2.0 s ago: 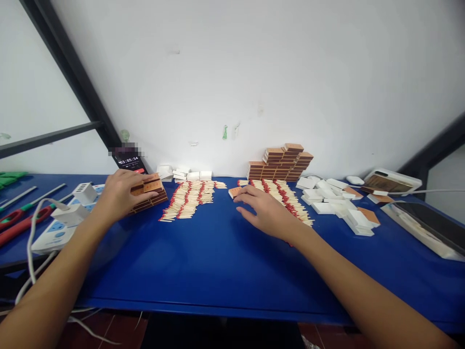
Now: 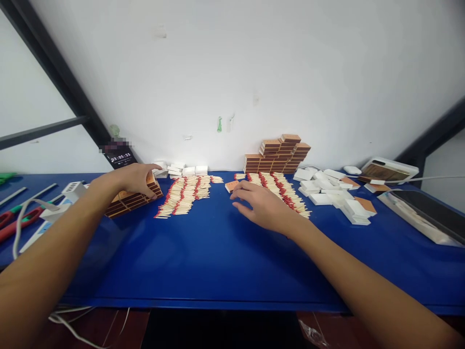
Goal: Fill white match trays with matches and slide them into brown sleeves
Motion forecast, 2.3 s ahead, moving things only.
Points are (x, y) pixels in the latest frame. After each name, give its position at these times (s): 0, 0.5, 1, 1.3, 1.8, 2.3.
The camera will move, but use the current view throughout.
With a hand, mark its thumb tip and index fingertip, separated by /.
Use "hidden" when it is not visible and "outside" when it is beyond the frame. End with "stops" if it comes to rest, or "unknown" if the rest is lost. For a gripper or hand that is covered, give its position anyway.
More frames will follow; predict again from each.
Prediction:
right hand: (237, 202)/(231, 202) (238, 202)/(232, 202) (238, 202)/(232, 202) (240, 199)/(235, 199) (242, 197)/(236, 198) (250, 185)/(247, 186)

